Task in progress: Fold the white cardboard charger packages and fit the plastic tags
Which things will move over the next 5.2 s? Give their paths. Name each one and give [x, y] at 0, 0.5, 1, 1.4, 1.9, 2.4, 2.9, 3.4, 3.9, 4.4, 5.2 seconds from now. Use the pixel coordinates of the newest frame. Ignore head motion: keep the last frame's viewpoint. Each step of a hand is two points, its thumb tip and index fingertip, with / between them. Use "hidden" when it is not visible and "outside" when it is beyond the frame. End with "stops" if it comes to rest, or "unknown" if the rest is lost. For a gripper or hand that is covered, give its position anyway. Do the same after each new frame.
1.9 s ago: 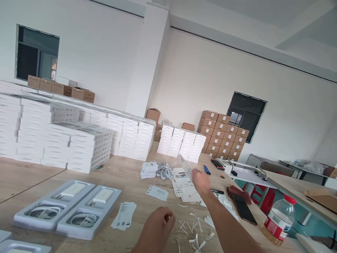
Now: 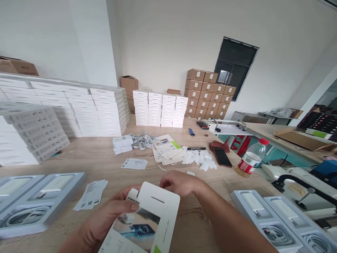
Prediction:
white and green cardboard charger package: [143, 223] [142, 221] [146, 221] [144, 231] [137, 240] [133, 251] outside [129, 250] [135, 248] [142, 229] [139, 227]
small white plastic hang tag: [191, 174] [191, 174] [190, 175] [164, 172] [141, 192] [141, 202] [144, 204] [146, 192] [149, 193] [145, 187] [141, 187]
left hand: [140, 207]/[150, 194] [146, 196]/[151, 184] [150, 198]/[153, 190] [148, 190]/[152, 201] [146, 192]/[151, 201] [152, 202]/[153, 214] [153, 203]/[153, 217] [148, 197]/[145, 208] [149, 195]/[147, 209] [141, 191]/[145, 185] [141, 190]/[144, 187]
right hand: [164, 194]/[159, 198] [193, 166]/[189, 166] [193, 181]/[192, 174] [171, 173]/[170, 176] [158, 186]/[149, 193] [148, 197]/[149, 207] [151, 198]/[152, 209] [180, 174]/[176, 180] [160, 182]/[153, 180] [158, 180]/[155, 183] [157, 184]/[149, 189]

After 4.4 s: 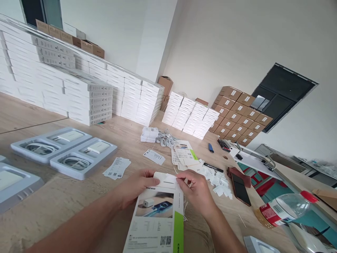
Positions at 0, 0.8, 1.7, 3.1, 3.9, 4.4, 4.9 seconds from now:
white and green cardboard charger package: [155, 216] [156, 213] [160, 210] [151, 198] [162, 191] [163, 187] [163, 198]
left hand: [163, 181]/[164, 177] [167, 181]/[167, 179] [169, 184]/[167, 184] unknown
right hand: [179, 179]/[175, 180] [178, 182]/[170, 183] [176, 186]/[176, 176] [188, 167]/[186, 166] [181, 176]/[174, 169] [182, 169]/[176, 163] [185, 168]/[179, 172]

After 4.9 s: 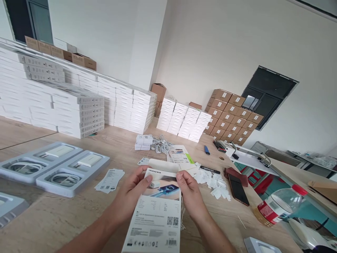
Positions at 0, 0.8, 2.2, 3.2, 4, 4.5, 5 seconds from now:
white and green cardboard charger package: [157, 209] [153, 219] [156, 221] [146, 214] [153, 225] [144, 243] [155, 239]
small white plastic hang tag: hidden hidden [177, 185] [165, 176] [172, 188] hidden hidden
small white printed instruction card: [111, 181] [111, 181] [111, 181] [111, 181] [111, 181] [104, 187] [105, 187]
left hand: [153, 174]/[153, 168] [159, 185]/[165, 180] [160, 190]/[162, 173] [151, 176]/[154, 172] [160, 189]/[163, 190] [162, 218]/[170, 215] [166, 228]/[165, 230]
right hand: [178, 174]/[173, 179] [175, 182]/[175, 183] [176, 190]/[173, 192] [172, 185]/[166, 186] [175, 183]/[174, 192] [107, 196]/[105, 187] [112, 189]/[112, 197]

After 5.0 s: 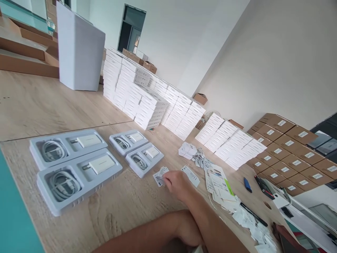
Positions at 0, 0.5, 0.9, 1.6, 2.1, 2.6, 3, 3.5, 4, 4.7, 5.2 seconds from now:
white and green cardboard charger package: [199, 249] [206, 238] [214, 209] [220, 197] [216, 194] [218, 197] [224, 201] [215, 179] [223, 204] [211, 217] [208, 222]
small white plastic hang tag: hidden hidden hidden [201, 177] [198, 177] [199, 179] [201, 186] [195, 179] [217, 239] hidden hidden
small white printed instruction card: [162, 175] [197, 172] [306, 250] outside outside hidden hidden hidden hidden hidden hidden
plastic tray with charger and cable: outside outside outside outside outside outside outside [276, 184] hidden hidden hidden
left hand: [211, 247]/[211, 248] [207, 217]/[206, 211] [201, 182]/[198, 186] [206, 195]/[208, 188] [207, 191]/[207, 183] [212, 192]/[209, 190] [218, 204]/[211, 191] [207, 187]/[201, 173] [210, 175]/[206, 166] [212, 187]/[210, 178] [215, 194]/[216, 191]
right hand: [166, 179]/[165, 185] [207, 168]/[203, 167] outside/[284, 245] outside outside outside [299, 252]/[308, 232] [255, 190]/[250, 176] [254, 196]/[249, 178] [240, 193]/[229, 189] [229, 200]/[226, 202]

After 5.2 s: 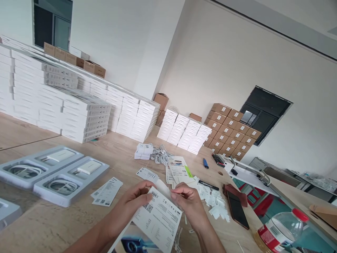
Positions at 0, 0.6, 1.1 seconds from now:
left hand: [155, 194]/[159, 189] [156, 199]/[157, 181] [156, 198]/[160, 191]
right hand: [172, 192]/[172, 195] [167, 201]/[170, 201] [167, 202]/[166, 204]

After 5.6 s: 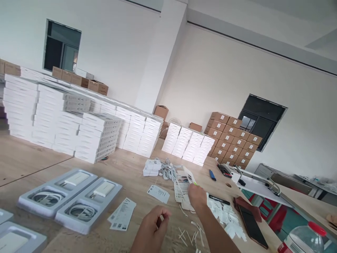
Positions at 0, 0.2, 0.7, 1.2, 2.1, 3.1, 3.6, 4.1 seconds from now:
white and green cardboard charger package: hidden [195, 171] [167, 230] outside outside outside outside outside
left hand: [170, 214]/[171, 219] [169, 211]/[171, 211] [162, 231]/[173, 217] [173, 235]/[178, 223] [170, 244]/[181, 228] outside/[177, 249] [174, 252]/[175, 251] [173, 249]/[179, 236]

